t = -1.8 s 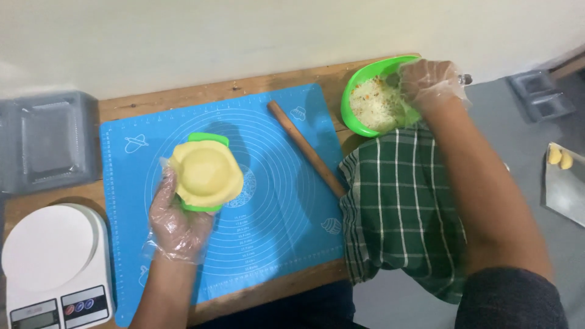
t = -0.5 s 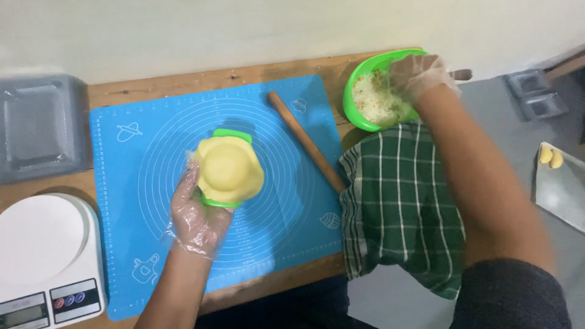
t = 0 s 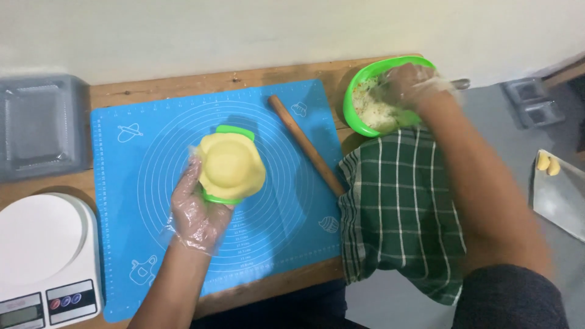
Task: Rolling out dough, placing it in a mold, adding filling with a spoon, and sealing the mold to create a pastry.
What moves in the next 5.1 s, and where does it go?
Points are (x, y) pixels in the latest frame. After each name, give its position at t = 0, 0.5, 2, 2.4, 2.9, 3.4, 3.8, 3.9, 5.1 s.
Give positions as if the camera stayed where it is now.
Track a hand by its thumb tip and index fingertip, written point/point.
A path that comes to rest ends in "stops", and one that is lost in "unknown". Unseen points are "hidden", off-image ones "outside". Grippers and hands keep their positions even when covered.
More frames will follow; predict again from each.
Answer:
green pastry mold lined with dough: (230, 165) (272, 145) (373, 109) (368, 107) (342, 108) (272, 155) (213, 179) (208, 180) (197, 165)
metal spoon: (424, 88) (420, 64) (436, 87) (433, 78) (412, 97) (400, 111) stops
left hand: (192, 155)/(212, 139) (240, 125)/(266, 112) (357, 76)/(379, 75) (347, 78)/(365, 78) (316, 86)/(335, 86) (239, 135)/(261, 122) (183, 174)/(202, 161) (177, 176)/(198, 163) (171, 163)/(186, 150)
right hand: (373, 89)/(388, 87) (405, 56)/(414, 61) (375, 81)/(396, 82) (391, 67)/(407, 73) (401, 94)/(405, 97) (319, 131)/(310, 111) (236, 197)/(229, 166) (233, 191)/(226, 158) (199, 167)/(204, 155)

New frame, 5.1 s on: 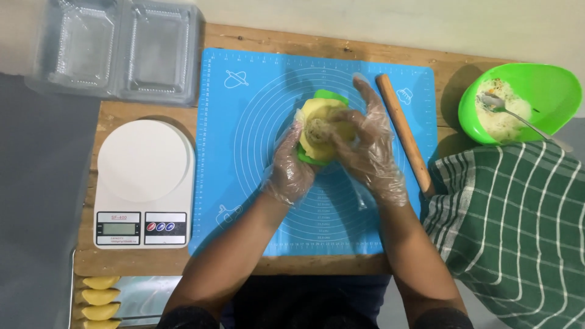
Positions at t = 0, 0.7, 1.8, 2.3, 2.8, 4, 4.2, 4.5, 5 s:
right hand: (323, 130)/(331, 119) (329, 133)/(346, 101) (319, 150)/(317, 127) (339, 143)/(329, 136) (338, 150)/(322, 143) (341, 146)/(327, 136) (347, 141)/(334, 138) (361, 139)/(339, 133) (348, 152)/(325, 147)

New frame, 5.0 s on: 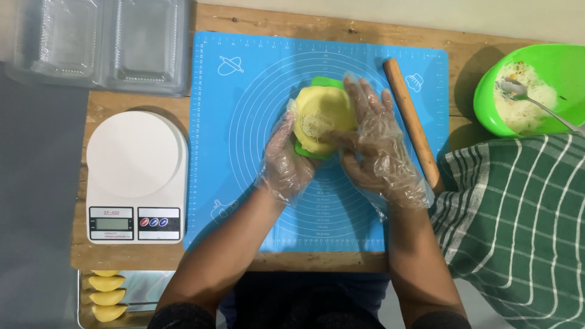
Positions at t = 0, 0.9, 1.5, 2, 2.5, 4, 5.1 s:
right hand: (347, 146)/(323, 141) (342, 148)/(327, 113) (349, 138)/(329, 135) (344, 145)/(325, 137) (352, 138)/(329, 131) (363, 131)/(335, 113) (312, 145)/(314, 117)

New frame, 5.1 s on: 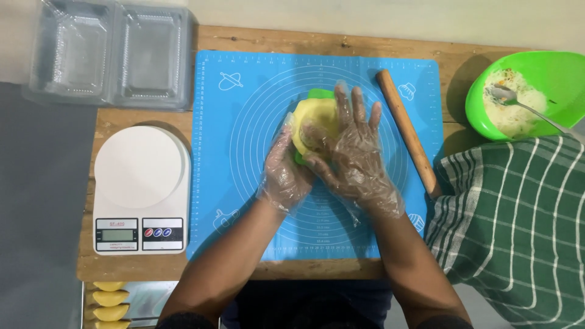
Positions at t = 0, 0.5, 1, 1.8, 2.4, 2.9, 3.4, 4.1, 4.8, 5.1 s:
green pastry mold lined with dough: (316, 125) (332, 136) (331, 138) (335, 137) (322, 134) (292, 135) (320, 129) (352, 172) (357, 152) (343, 149)
left hand: (282, 112)/(310, 102) (307, 128)/(322, 117) (319, 140)/(323, 118) (311, 130)/(320, 109) (288, 121)/(302, 102) (245, 117)/(279, 102) (334, 145)/(314, 108) (351, 166)/(342, 149) (372, 180)/(344, 130) (342, 161)/(342, 136)
right hand: (308, 154)/(309, 127) (359, 112)/(365, 96) (355, 114)/(354, 113) (353, 116)/(354, 108) (332, 128)/(346, 110) (289, 172)/(302, 124) (326, 152)/(339, 115) (401, 174)/(362, 148) (371, 151)/(369, 142) (376, 144)/(359, 127)

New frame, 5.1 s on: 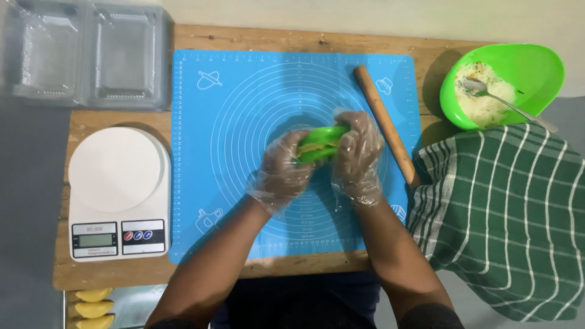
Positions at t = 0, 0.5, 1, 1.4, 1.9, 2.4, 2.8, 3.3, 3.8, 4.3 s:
green pastry mold lined with dough: (321, 145) (306, 143) (302, 146) (301, 147) (300, 149) (300, 148) (300, 147) (299, 147) (297, 145) (303, 146)
left hand: (321, 157)/(319, 132) (308, 125)/(306, 116) (288, 136)/(286, 136) (291, 132)/(276, 130) (285, 134)/(276, 131) (302, 137)/(303, 133) (285, 124)/(282, 122) (286, 123)/(283, 137) (293, 126)/(296, 132) (290, 133)/(288, 131)
right hand: (351, 138)/(335, 123) (331, 127)/(332, 124) (326, 126)/(311, 130) (321, 127)/(315, 131) (313, 131)/(313, 134) (297, 134)/(311, 145) (316, 127)/(309, 131) (319, 126)/(309, 136) (313, 130)/(304, 135) (317, 127)/(311, 129)

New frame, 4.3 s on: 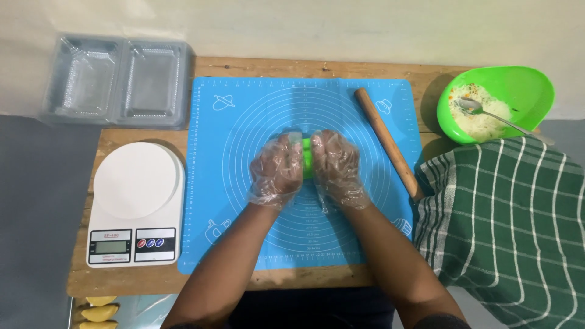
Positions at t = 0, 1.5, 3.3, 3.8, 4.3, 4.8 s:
green pastry mold lined with dough: (307, 156) (306, 150) (303, 163) (308, 157) (300, 163) (299, 165)
left hand: (295, 144)/(292, 142) (291, 136)/(284, 136) (285, 149)/(285, 151) (290, 151)/(288, 148) (291, 152)/(290, 148) (283, 146)/(283, 145)
right hand: (320, 138)/(314, 139) (307, 142)/(313, 145) (310, 149)/(317, 147) (306, 152)/(318, 159) (304, 159)/(310, 159) (309, 145)/(312, 142)

